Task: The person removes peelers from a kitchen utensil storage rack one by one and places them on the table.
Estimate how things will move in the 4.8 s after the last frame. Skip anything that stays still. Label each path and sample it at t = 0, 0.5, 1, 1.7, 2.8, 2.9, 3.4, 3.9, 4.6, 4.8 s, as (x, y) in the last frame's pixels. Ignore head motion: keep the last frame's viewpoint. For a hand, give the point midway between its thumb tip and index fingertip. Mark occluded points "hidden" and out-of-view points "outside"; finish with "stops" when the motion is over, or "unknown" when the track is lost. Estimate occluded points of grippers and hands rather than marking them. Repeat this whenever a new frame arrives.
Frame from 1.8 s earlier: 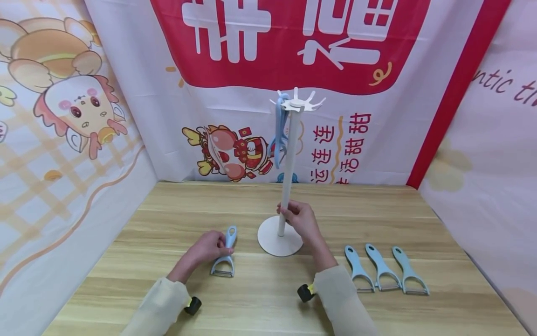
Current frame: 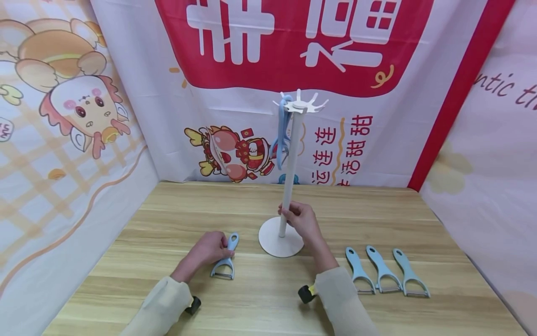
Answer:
left hand: (226, 251) (227, 244) (235, 226) (251, 195) (261, 162) (263, 158) (269, 141) (276, 132) stops

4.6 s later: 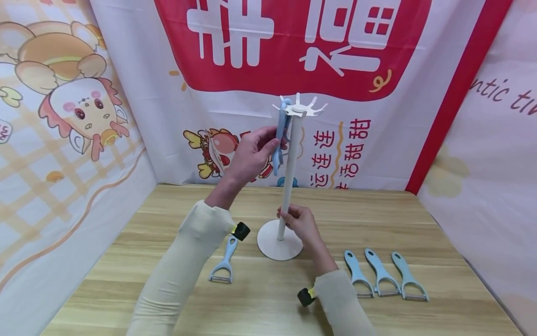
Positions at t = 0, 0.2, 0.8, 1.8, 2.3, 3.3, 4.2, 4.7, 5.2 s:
light blue peeler: (279, 137) (278, 136) (271, 133) (263, 143) (260, 147) (253, 160) (244, 178) (237, 191) (226, 210)
left hand: (278, 135) (278, 134) (271, 130) (263, 142) (262, 149) (255, 162) (245, 178) (237, 191) (227, 208)

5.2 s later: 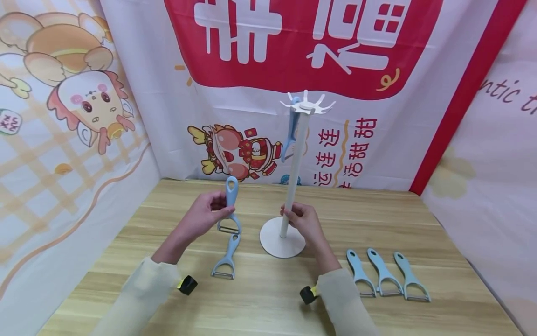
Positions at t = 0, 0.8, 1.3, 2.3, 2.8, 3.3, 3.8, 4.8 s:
light blue peeler: (230, 206) (219, 230) (214, 237) (207, 247) (206, 250) stops
left hand: (231, 205) (220, 228) (214, 235) (206, 246) (205, 250) (203, 251) (204, 251) (211, 231)

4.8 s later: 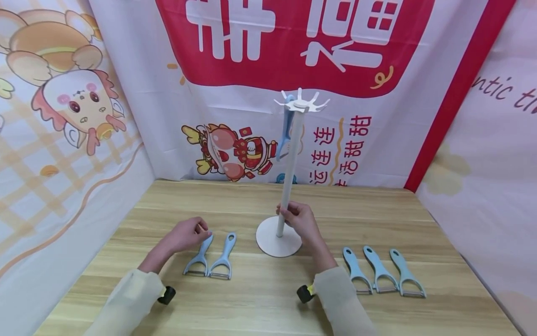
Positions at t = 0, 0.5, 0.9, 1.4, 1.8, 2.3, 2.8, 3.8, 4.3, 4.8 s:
light blue peeler: (286, 129) (286, 129) (286, 129) (286, 129) (286, 129) (286, 129) (286, 130) (282, 122) (277, 120) (271, 126)
left hand: (206, 232) (224, 208) (235, 193) (251, 171) (265, 151) (279, 136) (285, 128) (282, 122) (279, 121) (273, 125)

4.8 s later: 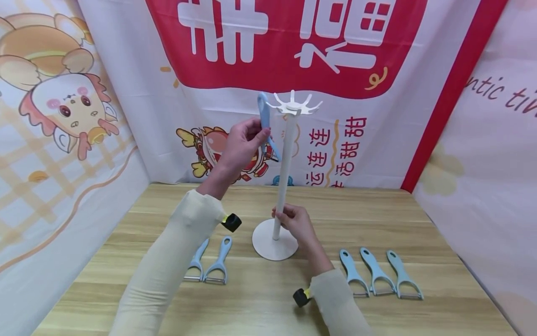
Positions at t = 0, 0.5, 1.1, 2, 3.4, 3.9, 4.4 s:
light blue peeler: (265, 128) (261, 137) (259, 145) (251, 155) (237, 180) (232, 188) (225, 198)
left hand: (267, 128) (264, 138) (261, 147) (252, 157) (239, 180) (233, 189) (227, 199)

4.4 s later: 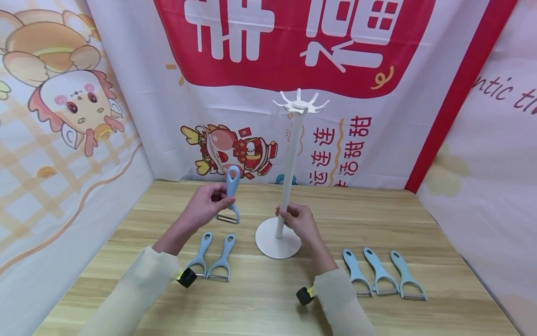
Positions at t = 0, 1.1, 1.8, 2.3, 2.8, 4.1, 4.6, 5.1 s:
light blue peeler: (230, 196) (214, 217) (201, 227) (193, 231) (184, 235) (179, 250) stops
left hand: (231, 197) (213, 219) (201, 229) (193, 233) (185, 237) (179, 250) (176, 253) (175, 253)

